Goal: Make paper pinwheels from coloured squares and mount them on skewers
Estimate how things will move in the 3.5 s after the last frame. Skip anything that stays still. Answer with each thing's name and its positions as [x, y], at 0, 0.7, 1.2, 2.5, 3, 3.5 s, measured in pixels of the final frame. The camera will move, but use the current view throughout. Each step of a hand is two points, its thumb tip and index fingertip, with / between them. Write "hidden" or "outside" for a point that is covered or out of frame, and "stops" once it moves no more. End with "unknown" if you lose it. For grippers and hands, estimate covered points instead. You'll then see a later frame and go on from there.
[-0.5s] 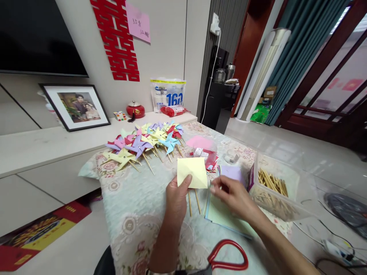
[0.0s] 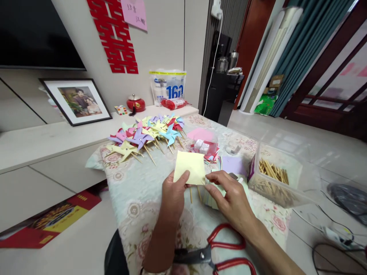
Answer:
yellow paper square: [190, 168] [152, 234] [176, 240] outside [197, 267] [195, 267]
red-handled scissors: [211, 255] [208, 257] [173, 197] stops
left hand: [191, 171]/[189, 169] [149, 240]/[150, 221] [179, 252]/[173, 233] outside outside [179, 274]/[178, 259]
right hand: [210, 188]/[206, 185] [227, 248]/[222, 255] [186, 194]/[186, 195] outside [211, 269]/[202, 250] [214, 267]/[202, 246]

